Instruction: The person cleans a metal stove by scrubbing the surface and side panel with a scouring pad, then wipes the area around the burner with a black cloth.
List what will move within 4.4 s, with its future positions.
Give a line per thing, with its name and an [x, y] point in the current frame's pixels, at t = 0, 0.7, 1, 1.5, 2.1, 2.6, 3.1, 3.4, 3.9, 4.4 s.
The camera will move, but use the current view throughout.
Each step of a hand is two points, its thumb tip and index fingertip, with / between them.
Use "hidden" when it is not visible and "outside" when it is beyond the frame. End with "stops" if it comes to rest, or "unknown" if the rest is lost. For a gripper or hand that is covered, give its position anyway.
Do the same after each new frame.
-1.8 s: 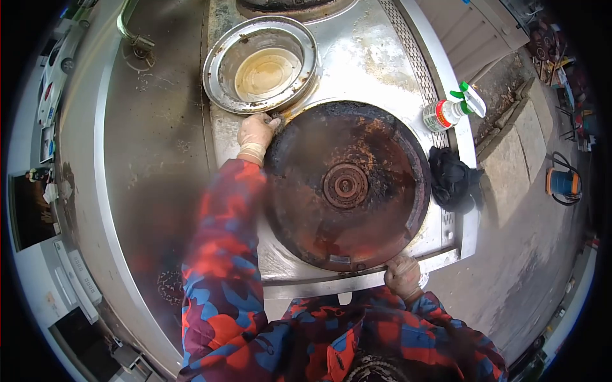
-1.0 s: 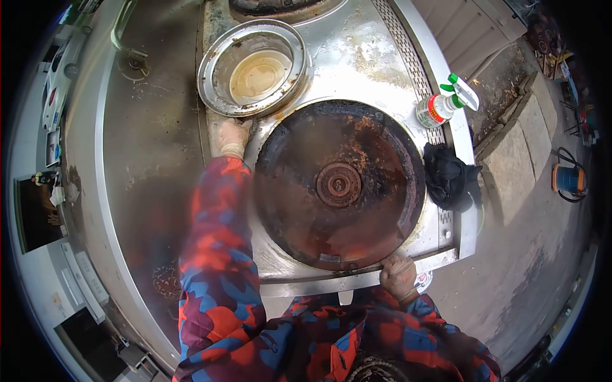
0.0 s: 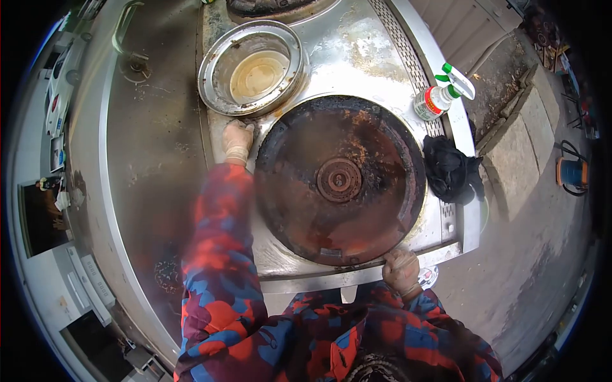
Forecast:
steel wool scouring pad: [248, 124] [224, 117] [234, 125] [233, 127] [208, 110] [229, 133] [215, 116] [221, 149] [253, 266] [296, 286]
left hand: [253, 129]/[244, 128] [229, 118]/[223, 119] [247, 129]/[240, 130] [247, 132]/[241, 132] [218, 111]/[216, 112] [241, 146]/[235, 136] [223, 129]/[221, 120] [231, 163]/[229, 156] [265, 274]/[258, 270] [301, 290]/[297, 276]
right hand: [388, 266]/[388, 260] [387, 264]/[386, 257] [388, 264]/[387, 258] [387, 263]/[386, 258] [388, 263]/[387, 257] [388, 263]/[386, 259] [390, 262]/[385, 259] [389, 263]/[386, 259] [388, 265]/[384, 262] [300, 298]/[317, 262]

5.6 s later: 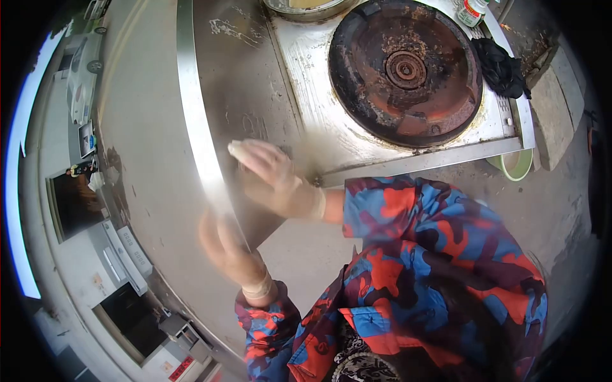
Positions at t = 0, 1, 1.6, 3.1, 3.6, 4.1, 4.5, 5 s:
steel wool scouring pad: [256, 176] [224, 55] [220, 93] [218, 24] [240, 42] [247, 43] [249, 16] [264, 37]
left hand: [226, 226]/[212, 208] [248, 221]/[205, 198] [249, 203]/[200, 190] [248, 204]/[206, 199] [249, 206]/[208, 205] [251, 209]/[205, 201] stops
right hand: [242, 193]/[234, 149] [215, 63]/[216, 29] [215, 106]/[196, 75] [211, 34]/[206, 16] [220, 59]/[213, 33] [244, 46]/[245, 27] [247, 6]/outside [263, 30]/[266, 23]

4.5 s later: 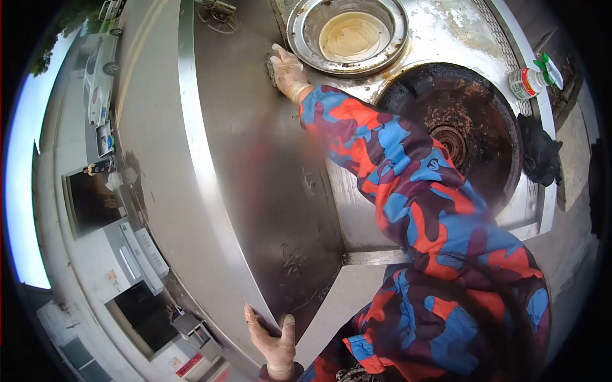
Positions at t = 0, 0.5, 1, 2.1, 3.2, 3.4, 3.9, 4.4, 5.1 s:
steel wool scouring pad: [274, 72] [293, 95] [293, 99] [282, 116] [277, 150] [245, 95] [285, 86] [308, 156] [303, 136]
right hand: [270, 59]/[274, 46] [291, 88]/[294, 76] [290, 91]/[295, 79] [279, 101]/[285, 82] [231, 187]/[217, 152] [236, 89]/[236, 62] [286, 78]/[288, 65] [307, 141]/[308, 127] [302, 125]/[306, 108]

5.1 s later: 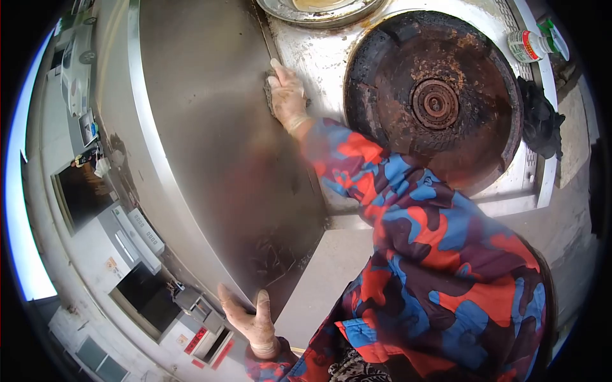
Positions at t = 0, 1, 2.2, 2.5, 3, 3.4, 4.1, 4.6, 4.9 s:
steel wool scouring pad: [272, 92] [280, 96] [304, 160] [316, 221] [296, 172] [292, 159] [293, 218] [298, 217] [274, 112]
right hand: [270, 80]/[274, 62] [278, 81]/[279, 68] [301, 146]/[300, 137] [313, 211]/[319, 198] [293, 160]/[299, 148] [288, 150]/[294, 141] [290, 218]/[295, 202] [293, 219]/[297, 205] [273, 104]/[282, 93]

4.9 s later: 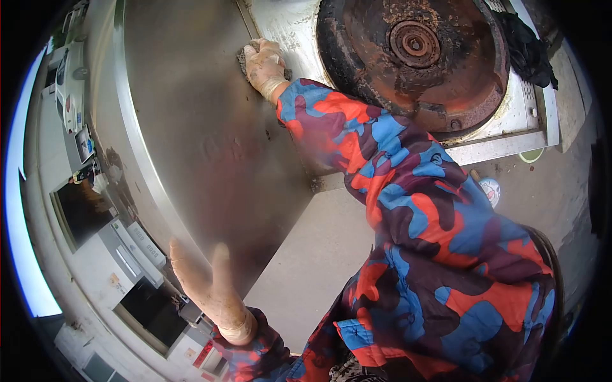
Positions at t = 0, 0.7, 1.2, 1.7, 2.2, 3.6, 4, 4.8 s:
steel wool scouring pad: [246, 61] [257, 163] [266, 133] [252, 97] [268, 123] [256, 52] [300, 155] [308, 141]
right hand: [244, 52]/[253, 44] [245, 175]/[241, 147] [236, 183]/[219, 154] [201, 130]/[197, 100] [266, 123]/[264, 100] [256, 35]/[259, 31] [295, 136]/[297, 130] [321, 139]/[307, 127]

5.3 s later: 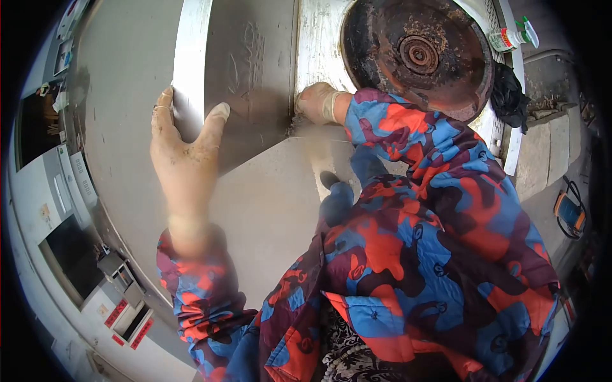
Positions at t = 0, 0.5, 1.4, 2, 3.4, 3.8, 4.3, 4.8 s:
steel wool scouring pad: [299, 113] [306, 122] [273, 123] [266, 141] [271, 151] [284, 121] [284, 113] [282, 83]
left hand: [220, 108]/[172, 93] [219, 109]/[171, 92] [184, 106]/[183, 97] [179, 107]/[185, 91] [193, 103]/[193, 109] [194, 106]/[189, 105] [185, 102]/[187, 100] [194, 109]/[193, 101]
right hand: [316, 112]/[305, 111] [323, 119]/[315, 114] [272, 103]/[283, 88] [201, 167]/[207, 120] [272, 114]/[284, 94] [286, 102]/[304, 90] [286, 96]/[301, 88] [283, 74]/[290, 67]

